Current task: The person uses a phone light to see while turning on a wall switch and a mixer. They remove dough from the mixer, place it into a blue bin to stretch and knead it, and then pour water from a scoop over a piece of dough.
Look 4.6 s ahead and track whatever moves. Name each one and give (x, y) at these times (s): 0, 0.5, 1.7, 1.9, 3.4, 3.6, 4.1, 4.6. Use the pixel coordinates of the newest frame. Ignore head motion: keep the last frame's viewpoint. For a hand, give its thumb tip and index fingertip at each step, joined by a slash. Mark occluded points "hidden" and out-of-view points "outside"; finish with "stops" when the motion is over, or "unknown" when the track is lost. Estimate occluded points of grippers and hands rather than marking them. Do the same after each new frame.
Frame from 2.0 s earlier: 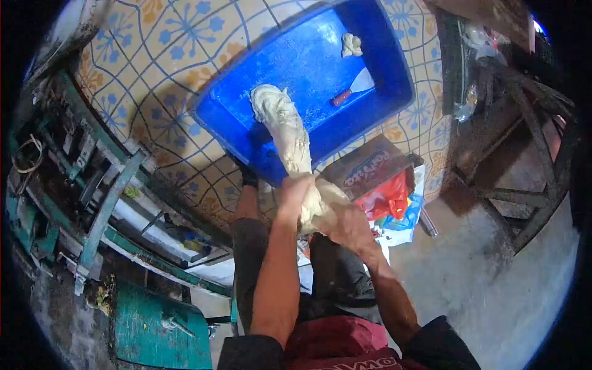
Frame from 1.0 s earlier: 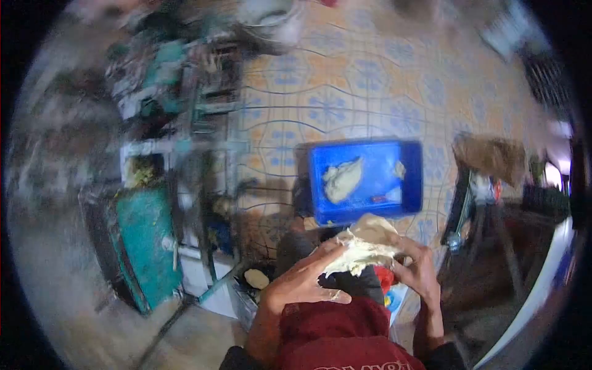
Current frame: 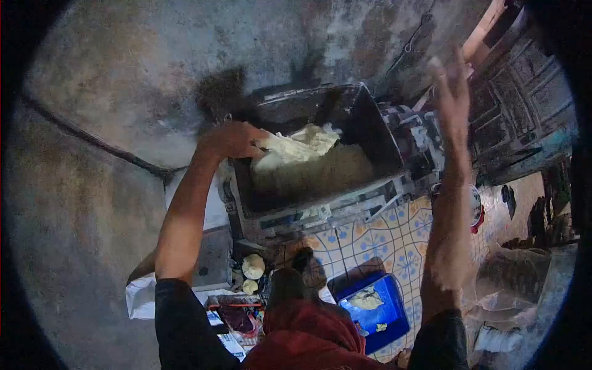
long stretchy slab of dough: (365, 299) (365, 299) (376, 296) (374, 294) (415, 335) (432, 325) (452, 180) (358, 96)
left hand: (264, 158)/(270, 139) (456, 221)/(442, 218) (368, 301)/(375, 292) (368, 299)/(374, 292) (401, 317)/(399, 307) (411, 309)/(409, 284) (320, 137)/(327, 142) (285, 135)/(276, 84)
right hand: (428, 67)/(448, 50) (439, 237)/(460, 217) (382, 305)/(385, 307) (376, 297)/(382, 298) (430, 359)/(434, 352) (454, 358)/(460, 346) unknown

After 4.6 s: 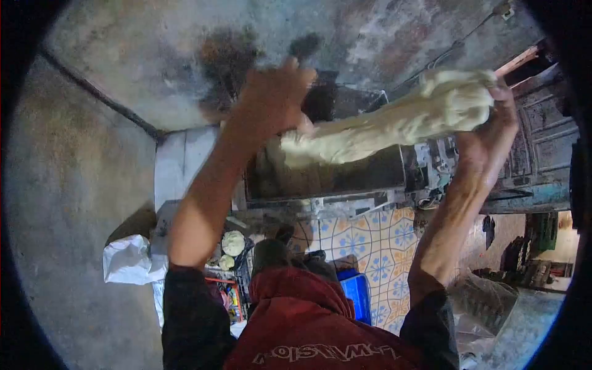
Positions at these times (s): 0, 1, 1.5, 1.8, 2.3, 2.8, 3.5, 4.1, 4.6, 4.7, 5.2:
long stretchy slab of dough: (398, 122) (507, 204) (460, 233) (456, 229) (359, 108) (344, 132) hidden hidden hidden hidden hidden
left hand: (312, 134)/(315, 81) (456, 167)/(463, 152) (388, 225)/(410, 197) (321, 153)/(322, 136) (242, 181)/(240, 159) (230, 195)/(228, 171) (355, 248)/(357, 235) (354, 259)/(348, 213) (379, 269)/(377, 238) (379, 270)/(375, 239) (401, 265)/(393, 245)
right hand: (495, 88)/(485, 72) (453, 182)/(471, 159) (504, 250)/(532, 232) (499, 251)/(536, 230) (371, 136)/(409, 88) (436, 174)/(443, 147) (373, 240)/(384, 213) (358, 269)/(359, 249) (378, 275)/(393, 259) (377, 278)/(386, 267) (384, 289)/(390, 281)

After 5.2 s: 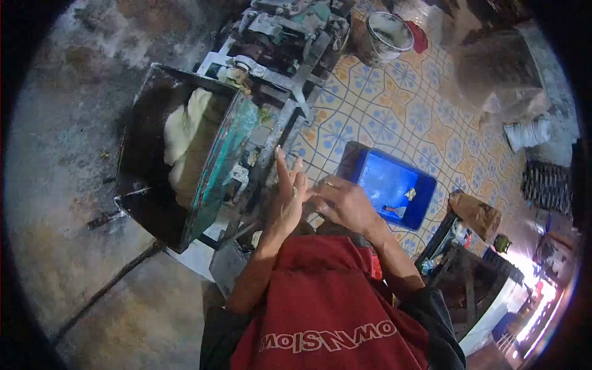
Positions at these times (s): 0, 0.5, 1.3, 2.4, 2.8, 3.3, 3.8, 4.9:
left hand: (296, 172)/(282, 152) (225, 234)/(215, 216) (214, 290)/(209, 284) (263, 310)/(259, 309) (260, 339)/(259, 327) (235, 343)/(228, 312) (226, 344)/(214, 310) (218, 348)/(201, 299)
right hand: (321, 205)/(318, 191) (321, 151)/(316, 140) (168, 131)/(158, 127) (222, 318)/(218, 306) (231, 328)/(218, 326) (215, 310)/(210, 309) (208, 300)/(201, 298) (206, 312)/(205, 305)

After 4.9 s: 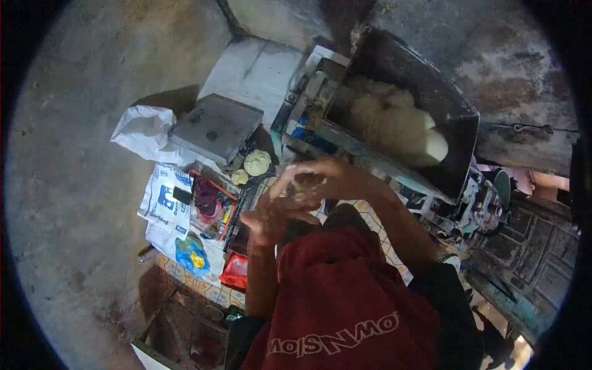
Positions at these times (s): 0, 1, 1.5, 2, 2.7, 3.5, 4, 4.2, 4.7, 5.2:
left hand: (232, 219)/(292, 171) (349, 214)/(341, 175) (367, 207)/(369, 189) (382, 192)/(379, 188) (310, 191)/(301, 183) (296, 217)/(289, 208) (285, 238)/(276, 225) (286, 239)/(278, 229) (259, 211)/(256, 210) (255, 213)/(254, 213)
right hand: (301, 200)/(291, 183) (354, 201)/(350, 198) (366, 196)/(356, 165) (386, 198)/(384, 179) (475, 116)/(476, 106) (453, 151)/(454, 147) (432, 125)/(432, 124) (389, 132)/(388, 129) (271, 184)/(276, 181) (249, 170)/(247, 166)

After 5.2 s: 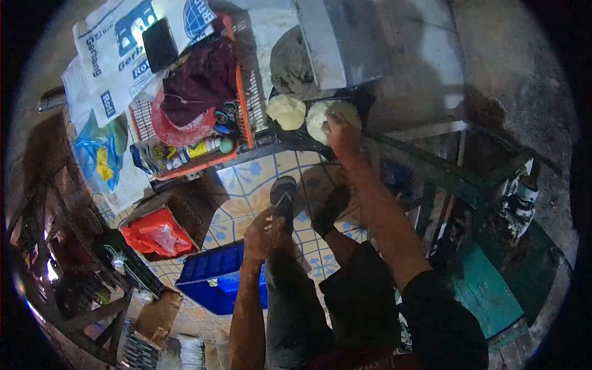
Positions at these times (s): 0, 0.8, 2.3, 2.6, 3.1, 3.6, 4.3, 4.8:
small scrap of dough: hidden hidden hidden hidden hidden (317, 124) (323, 153) (346, 202)
left hand: (280, 222)/(270, 210) (260, 243)/(252, 233) (255, 247)/(247, 238) (262, 225)/(255, 215) (318, 148)/(307, 132) (317, 131)/(312, 122) (328, 172)/(322, 146) (331, 207)/(329, 204)
right hand: (325, 129)/(329, 120) (332, 125)/(332, 116) (322, 112)/(326, 107) (314, 124)/(317, 113) (322, 125)/(319, 114) (320, 122)/(318, 122) (364, 123)/(324, 142) (359, 210)/(365, 188)

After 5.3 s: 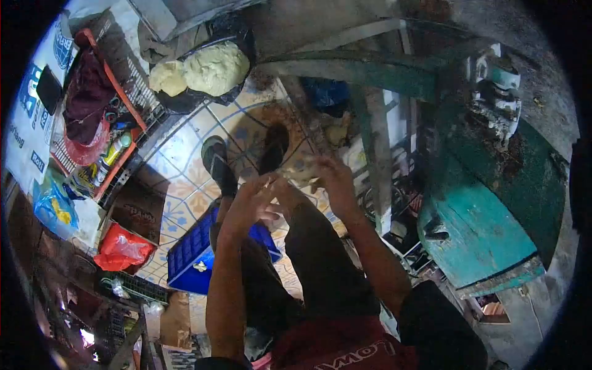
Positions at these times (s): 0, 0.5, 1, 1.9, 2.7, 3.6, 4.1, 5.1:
round pale dough ball: (216, 68) (216, 68) (216, 68) (216, 68) (211, 67) (327, 39) (237, 187) hidden
left hand: (271, 184)/(275, 178) (183, 170)/(178, 163) (192, 185)/(191, 177) (142, 281)/(164, 254) (201, 108)/(186, 93) (200, 107)/(181, 91) (102, 267)/(132, 187) unknown
right hand: (319, 166)/(313, 160) (344, 90)/(339, 86) (342, 94)/(336, 88) (175, 276)/(158, 256) (211, 77)/(205, 47) (366, 24)/(335, 17) (338, 135)/(262, 132) unknown

